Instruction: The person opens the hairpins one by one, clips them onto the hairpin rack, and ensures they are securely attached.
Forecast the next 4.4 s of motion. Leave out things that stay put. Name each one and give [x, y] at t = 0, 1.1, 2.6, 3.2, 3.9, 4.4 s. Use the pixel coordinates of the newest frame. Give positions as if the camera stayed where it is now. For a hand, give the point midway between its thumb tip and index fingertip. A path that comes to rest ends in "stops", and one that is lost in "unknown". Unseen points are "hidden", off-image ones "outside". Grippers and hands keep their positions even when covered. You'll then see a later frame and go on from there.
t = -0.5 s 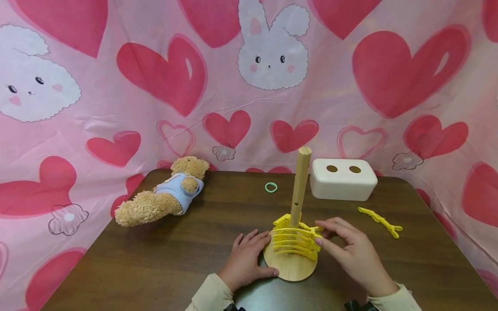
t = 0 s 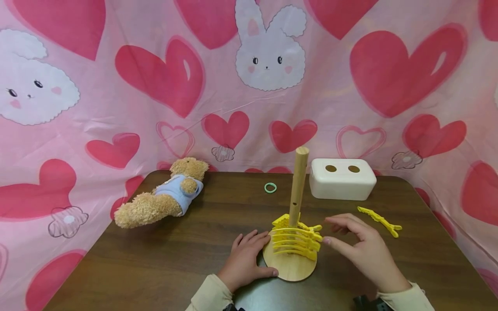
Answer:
yellow hair clip: [380, 219] [380, 219] [379, 219] [367, 208] [346, 209] [328, 218]
right hand: [325, 231] [383, 215] [399, 224] [387, 217] [372, 223] [352, 232]

